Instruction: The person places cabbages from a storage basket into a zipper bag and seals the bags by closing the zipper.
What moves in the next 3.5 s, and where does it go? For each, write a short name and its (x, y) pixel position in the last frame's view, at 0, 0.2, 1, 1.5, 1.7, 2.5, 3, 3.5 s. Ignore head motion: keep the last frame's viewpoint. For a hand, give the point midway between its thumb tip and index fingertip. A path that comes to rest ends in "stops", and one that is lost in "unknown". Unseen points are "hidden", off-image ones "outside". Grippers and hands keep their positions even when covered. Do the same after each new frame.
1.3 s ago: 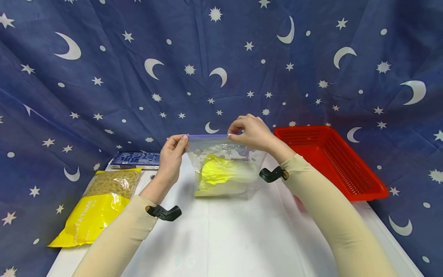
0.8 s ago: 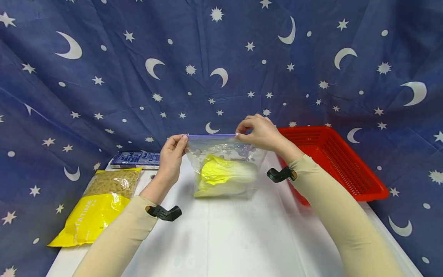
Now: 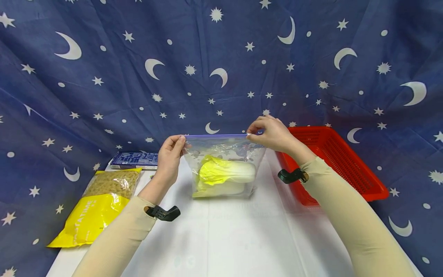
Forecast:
right hand: (247, 137) (249, 137) (254, 137) (258, 137) (260, 138) (261, 139) (259, 140) (259, 145)

